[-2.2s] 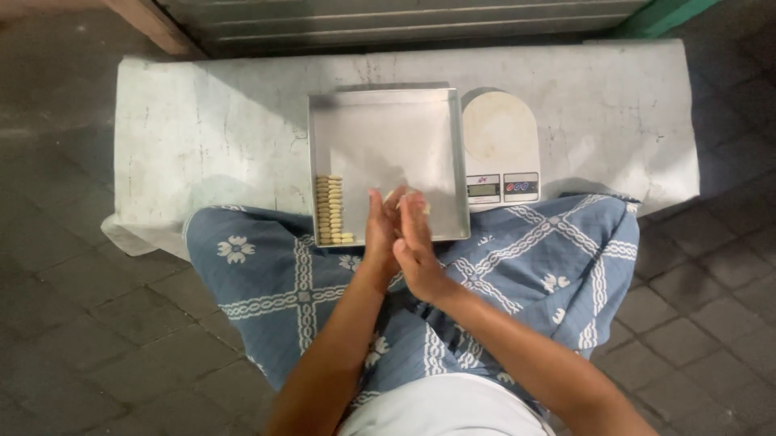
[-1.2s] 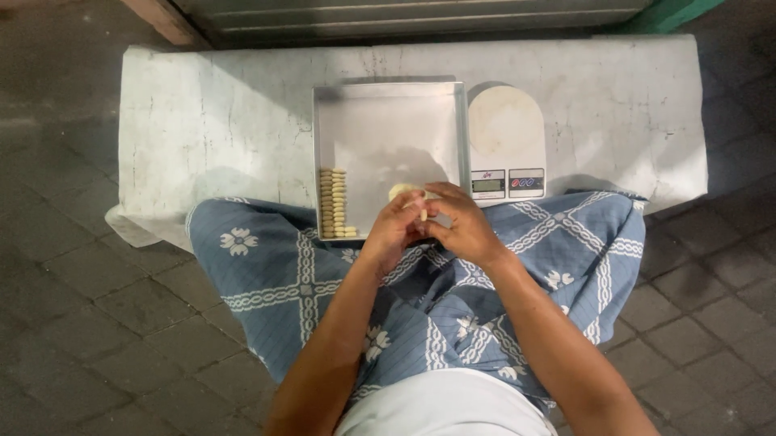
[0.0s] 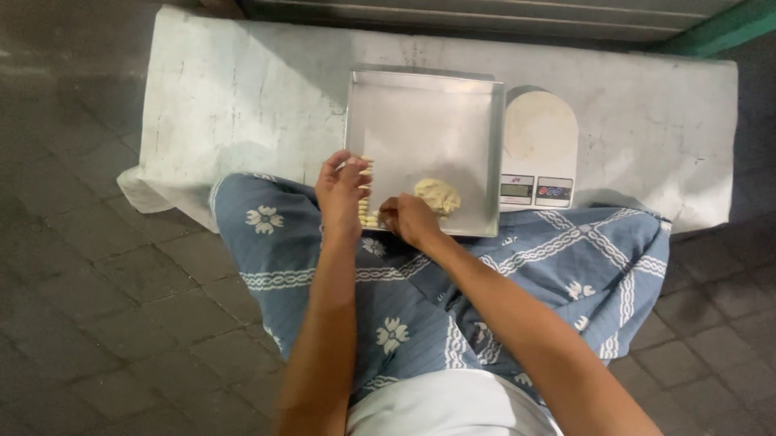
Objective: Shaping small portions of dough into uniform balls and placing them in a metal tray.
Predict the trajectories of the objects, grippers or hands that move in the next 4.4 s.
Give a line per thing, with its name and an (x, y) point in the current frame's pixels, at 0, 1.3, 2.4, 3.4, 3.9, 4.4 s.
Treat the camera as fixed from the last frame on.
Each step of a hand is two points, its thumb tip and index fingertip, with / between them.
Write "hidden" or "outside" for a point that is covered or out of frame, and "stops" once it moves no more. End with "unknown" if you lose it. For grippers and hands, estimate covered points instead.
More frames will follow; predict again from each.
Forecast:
left hand: (354, 159)/(346, 154) (380, 172)/(377, 161) (437, 207)/(435, 193) (441, 200)/(435, 194) (450, 201)/(451, 202) (452, 199)/(454, 202)
right hand: (389, 219)/(381, 207) (464, 201)/(462, 192) (449, 214)/(456, 205) (468, 203)/(471, 195) (453, 210)/(455, 199) (455, 204)/(456, 197)

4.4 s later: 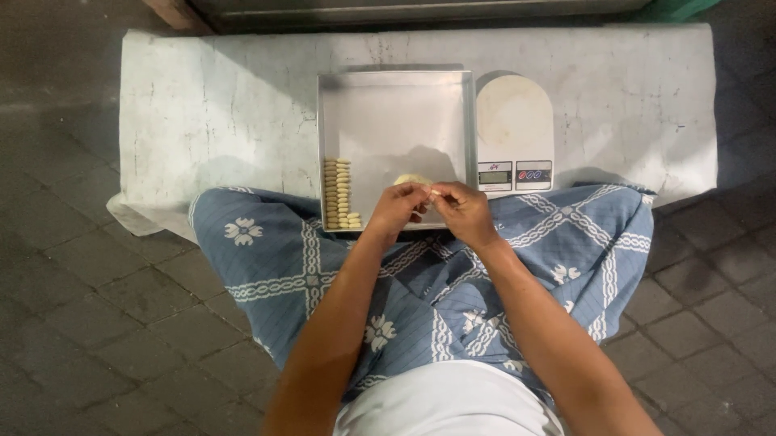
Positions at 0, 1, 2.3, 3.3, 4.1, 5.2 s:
small oblong dough piece: (432, 193) (496, 136) (418, 193) (433, 184) (414, 192) hidden
left hand: (428, 192)/(430, 195) (413, 197)/(413, 193) (405, 185)/(418, 195) (392, 181)/(402, 180) (413, 190)/(410, 184) (407, 192)/(411, 170)
right hand: (429, 197)/(430, 189) (522, 141)/(525, 127) (417, 198)/(415, 188) (434, 182)/(428, 174) (406, 215)/(411, 174) (435, 169)/(438, 142)

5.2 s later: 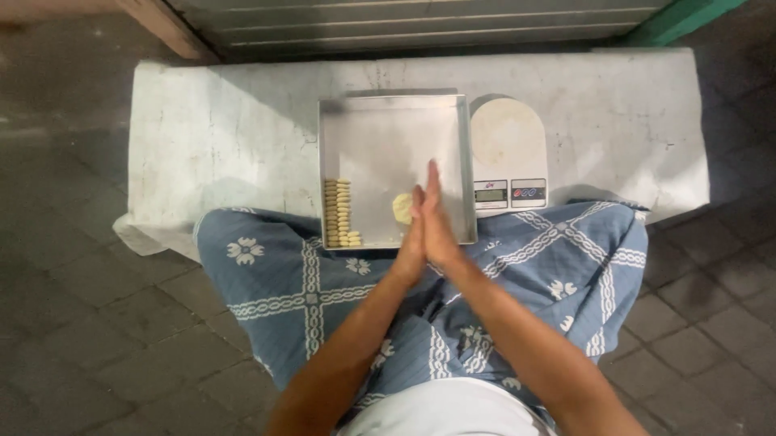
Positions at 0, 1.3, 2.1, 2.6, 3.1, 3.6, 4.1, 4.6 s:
small oblong dough piece: hidden hidden (424, 231) (434, 217) (424, 222) (421, 217) (395, 224) (412, 208)
left hand: (410, 208)/(414, 187) (395, 204)/(408, 179) (392, 190)/(430, 194) (435, 217)/(432, 211) (422, 228)/(420, 209) (392, 203)/(391, 189) (351, 179)/(349, 173) (413, 207)/(410, 203)
right hand: (437, 186)/(440, 160) (419, 208)/(442, 175) (416, 246)/(415, 225) (427, 228)/(431, 206) (430, 228)/(429, 221) (421, 216)/(418, 214) (398, 226)/(396, 222) (417, 213)/(417, 204)

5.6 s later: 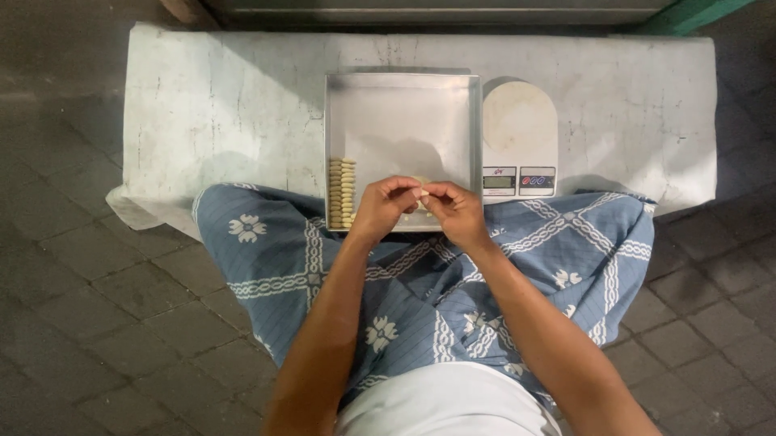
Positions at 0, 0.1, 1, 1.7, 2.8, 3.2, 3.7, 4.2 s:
small oblong dough piece: (422, 193) (421, 193) (421, 204) hidden (426, 219) (433, 211) stops
left hand: (421, 195)/(420, 187) (421, 196)/(420, 187) (414, 178)/(418, 166) (384, 179)/(413, 152) (393, 167)/(423, 169) (429, 194)/(431, 181) (435, 206)/(431, 184) (430, 217)/(422, 195)
right hand: (421, 197)/(422, 184) (419, 197)/(420, 185) (413, 207)/(416, 195) (426, 165)/(438, 141) (418, 238)/(418, 212) (421, 229)/(425, 204) (423, 223)/(429, 201) (427, 223)/(431, 206)

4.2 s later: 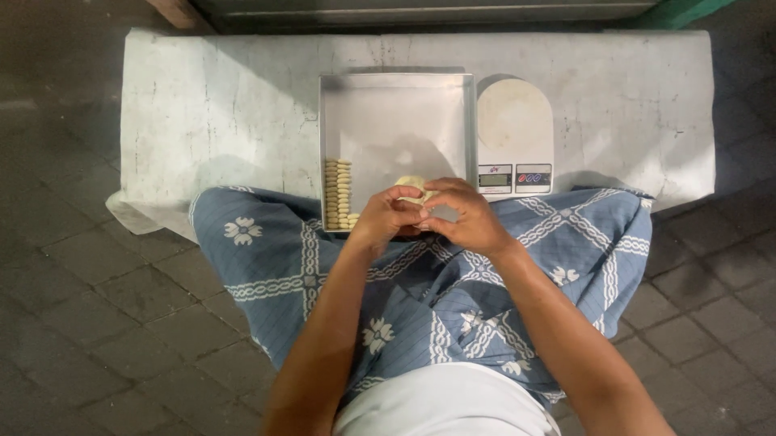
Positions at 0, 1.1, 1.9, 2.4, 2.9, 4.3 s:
small oblong dough piece: (424, 212) (354, 209) stops
left hand: (425, 217)/(417, 196) (326, 157)/(324, 154) (337, 163)/(335, 160) (399, 198)/(397, 181) (411, 202)/(401, 179) (436, 196)/(433, 189)
right hand: (422, 223)/(425, 206) (360, 215)/(352, 210) (363, 217)/(362, 207) (428, 199)/(429, 190) (423, 210)/(429, 200) (437, 190)/(439, 182)

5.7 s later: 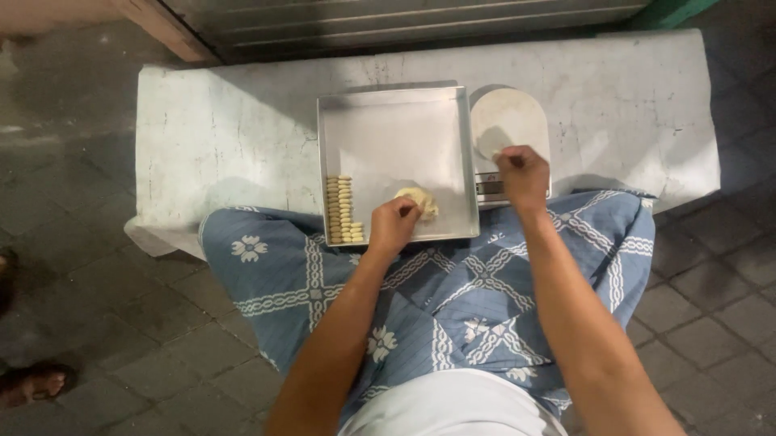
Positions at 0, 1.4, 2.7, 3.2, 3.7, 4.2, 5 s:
small pale dough portion: (497, 153) (503, 151) (422, 202) (429, 197) (435, 187) (428, 191) (420, 197)
left hand: (418, 212)/(417, 209) (407, 206)/(408, 202) (409, 196)/(415, 201) (404, 191)/(408, 195) (405, 192)/(408, 194) (410, 193)/(411, 194) (414, 194)/(423, 201)
right hand: (499, 158)/(502, 154) (512, 151)/(513, 145) (431, 192)/(426, 193) (421, 204)/(429, 194) (436, 187)/(431, 180) (432, 186)/(428, 186) (416, 194)/(419, 193)

